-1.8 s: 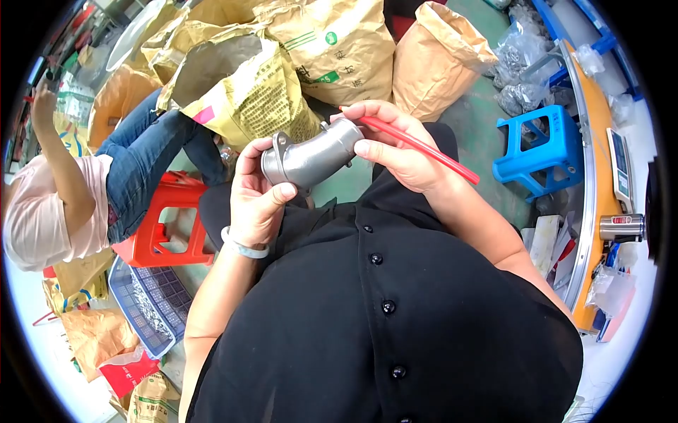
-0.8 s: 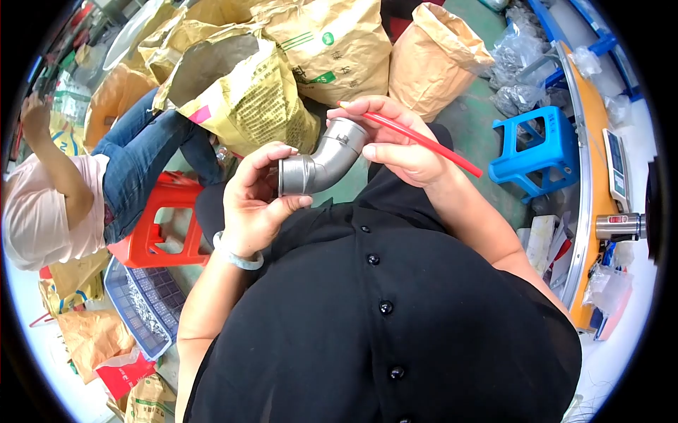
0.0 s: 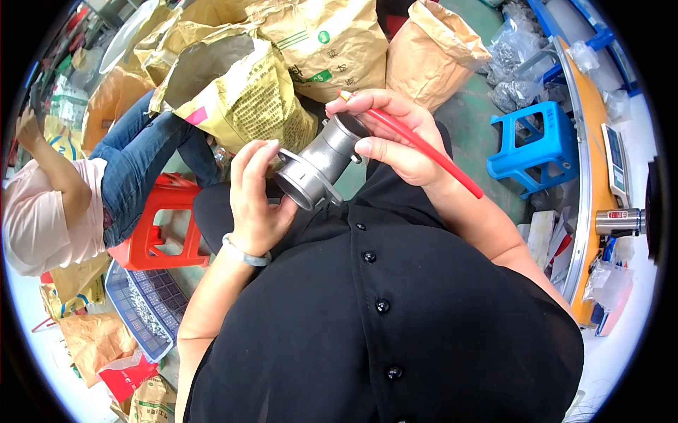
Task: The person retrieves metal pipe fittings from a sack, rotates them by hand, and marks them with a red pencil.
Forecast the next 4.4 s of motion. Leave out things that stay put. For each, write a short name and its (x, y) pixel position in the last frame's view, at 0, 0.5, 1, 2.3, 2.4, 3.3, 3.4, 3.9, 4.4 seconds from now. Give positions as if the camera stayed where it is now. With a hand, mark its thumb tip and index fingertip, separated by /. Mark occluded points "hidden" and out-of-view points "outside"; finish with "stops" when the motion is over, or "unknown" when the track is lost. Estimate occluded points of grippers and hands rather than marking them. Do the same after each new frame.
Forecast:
grey metal elbow pipe fitting: (321, 161) (322, 158) (309, 157) (311, 140) (315, 143) (325, 157) (326, 158) (334, 155) (327, 155)
red pencil: (415, 141) (411, 148) (406, 157) (410, 143) (410, 140) (405, 140) (405, 140) (407, 137) (392, 131)
left hand: (292, 183)/(274, 140) (300, 206)/(321, 170) (300, 186)/(303, 158) (273, 162)/(306, 153) (279, 169)/(311, 151) (336, 206)/(295, 134) (338, 206)/(298, 134) (344, 202)/(311, 135) (339, 198)/(315, 153)
right hand: (361, 148)/(346, 105) (362, 158)/(352, 117) (358, 159)/(340, 117) (358, 149)/(348, 100) (360, 148)/(349, 99) (359, 145)/(339, 104) (362, 146)/(339, 104) (370, 149)/(340, 101) (354, 150)/(327, 102)

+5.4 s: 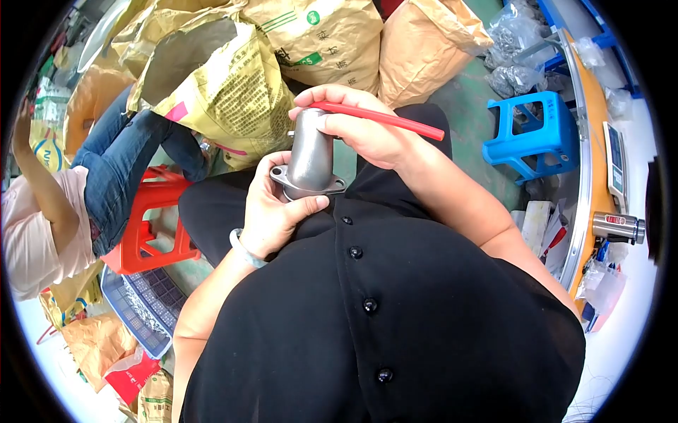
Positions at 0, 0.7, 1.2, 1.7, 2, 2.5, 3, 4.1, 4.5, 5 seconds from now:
grey metal elbow pipe fitting: (310, 157) (311, 159) (311, 161) (303, 160) (305, 164) (304, 175) (296, 178) (310, 106) (294, 74) (281, 69)
red pencil: (373, 115) (366, 121) (369, 122) (376, 134) (378, 138) (368, 153) (358, 165) (398, 84) (412, 112) (398, 117)
left hand: (326, 201)/(297, 155) (328, 198)/(299, 157) (328, 201)/(298, 160) (321, 201)/(292, 158) (323, 206)/(296, 157) (287, 177)/(302, 155) (272, 167)/(298, 158) (291, 113)/(307, 95) (279, 87)/(290, 63) (265, 76)/(275, 61)
right hand: (317, 122)/(297, 105) (312, 136)/(299, 104) (316, 135)/(303, 104) (320, 147)/(303, 97) (320, 154)/(301, 101) (311, 167)/(291, 119) (304, 172)/(284, 130) (353, 65)/(338, 52) (374, 90)/(364, 103) (366, 104)/(356, 110)

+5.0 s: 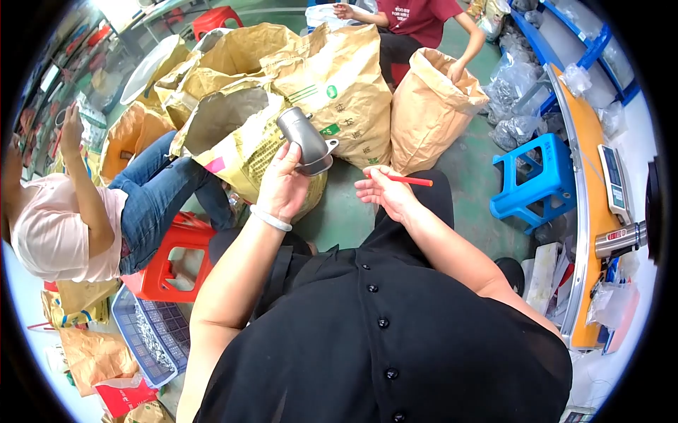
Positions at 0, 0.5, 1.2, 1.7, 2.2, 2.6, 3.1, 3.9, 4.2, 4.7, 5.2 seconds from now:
grey metal elbow pipe fitting: (306, 141) (323, 151) (322, 175) (323, 179) (319, 183) (321, 176) (367, 138) hidden hidden hidden hidden
red pencil: (398, 179) (354, 187) (347, 209) (346, 209) (385, 173) (371, 208) (407, 171) (458, 88) (459, 86) (460, 82) (351, 122)
left hand: (295, 145)/(302, 134) (317, 159)/(325, 148) (315, 179)/(318, 167) (310, 180)/(320, 172) (290, 169)/(311, 169) (292, 164)/(315, 167) (325, 147)/(346, 155) (311, 160)/(309, 158) (243, 114)/(242, 111) (229, 128)/(227, 128) (247, 147)/(247, 148)
right hand: (372, 169)/(364, 174) (325, 176)/(335, 143) (335, 198)/(332, 162) (338, 202)/(332, 162) (357, 166)/(357, 147) (340, 203)/(350, 168) (383, 165)/(392, 133) (455, 88)/(456, 88) (458, 89)/(458, 94) (450, 67)/(453, 66) (348, 115)/(344, 108)

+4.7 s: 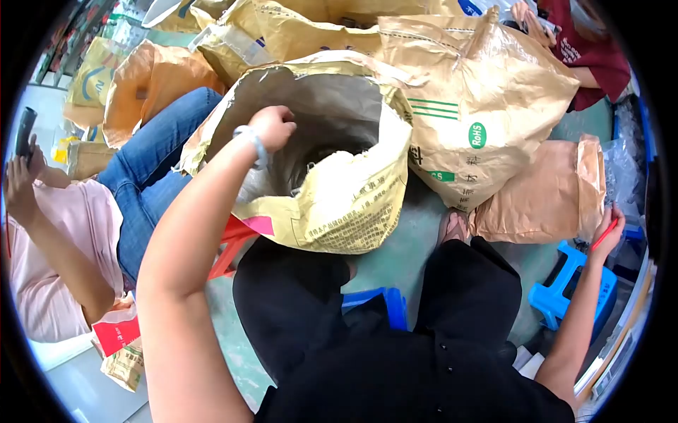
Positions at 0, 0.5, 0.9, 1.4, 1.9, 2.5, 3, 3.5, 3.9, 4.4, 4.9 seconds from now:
grey metal elbow pipe fitting: hidden hidden hidden hidden (270, 125) outside outside outside outside outside outside
red pencil: (605, 234) (488, 236) (484, 227) (485, 231) (494, 271) outside outside outside outside outside outside
left hand: (292, 126)/(290, 120) (314, 137)/(314, 134) (314, 186)/(321, 181) (317, 164)/(321, 159) (224, 113)/(232, 110) outside outside outside outside outside outside
right hand: (610, 208)/(612, 207) (488, 210)/(491, 202) (483, 204)/(484, 193) (484, 206)/(486, 195) (497, 239)/(505, 229) outside outside outside outside outside outside

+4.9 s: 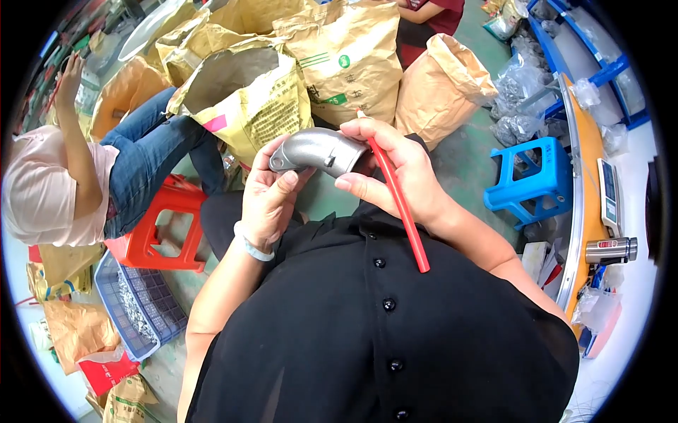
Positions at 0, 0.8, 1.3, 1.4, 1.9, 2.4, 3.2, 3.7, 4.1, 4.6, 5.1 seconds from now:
grey metal elbow pipe fitting: (316, 148) (325, 148) (336, 151) (336, 151) (344, 155) (352, 171) (340, 175) (333, 174) (335, 172) (342, 167) (341, 166)
red pencil: (396, 192) (421, 171) (425, 148) (424, 146) (424, 143) (426, 147) (409, 145) (408, 153) (407, 168) (407, 172) (406, 182)
left hand: (293, 173)/(285, 137) (308, 182)/(294, 146) (318, 186)/(315, 153) (319, 185)/(317, 156) (327, 188)/(323, 164) (326, 185)/(338, 167) (310, 168)/(351, 176) (303, 165)/(345, 174) (291, 159)/(342, 170) (316, 180)/(339, 171) (326, 191)/(326, 164)
right hand: (345, 185)/(345, 132) (361, 158)/(356, 128) (374, 138)/(358, 120) (374, 135)/(359, 123) (375, 137)/(359, 126) (380, 147)/(358, 130) (361, 138)/(345, 132) (357, 149)/(343, 129) (350, 158)/(345, 121) (353, 156)/(353, 117) (355, 166)/(359, 121)

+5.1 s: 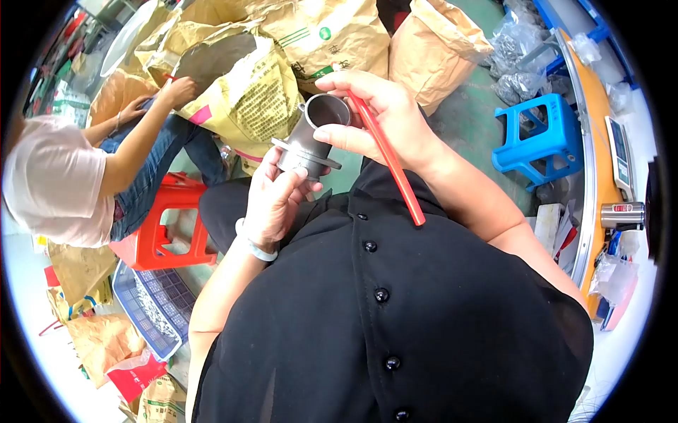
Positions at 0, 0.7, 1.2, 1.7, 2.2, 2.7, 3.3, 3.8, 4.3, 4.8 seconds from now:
grey metal elbow pipe fitting: (312, 139) (315, 143) (313, 143) (324, 148) (326, 154) (327, 152) (330, 152) (328, 157) (324, 156) (322, 155)
red pencil: (385, 146) (387, 141) (402, 137) (407, 129) (399, 117) (398, 114) (400, 109) (395, 116) (414, 122) (405, 140)
left hand: (302, 167)/(302, 139) (279, 154)/(310, 153) (271, 152)/(308, 148) (288, 153)/(315, 157) (281, 144)/(322, 166) (276, 141)/(324, 169) (277, 143)/(331, 169) (301, 159)/(321, 163) (301, 156)/(319, 161) (309, 161)/(319, 158)
right hand: (324, 135)/(321, 86) (330, 119)/(327, 93) (340, 125)/(330, 100) (345, 129)/(329, 97) (338, 114)/(332, 99) (337, 108)/(334, 100) (341, 107)/(332, 102) (343, 98)/(327, 96) (349, 128)/(344, 116) (344, 141)/(342, 130)

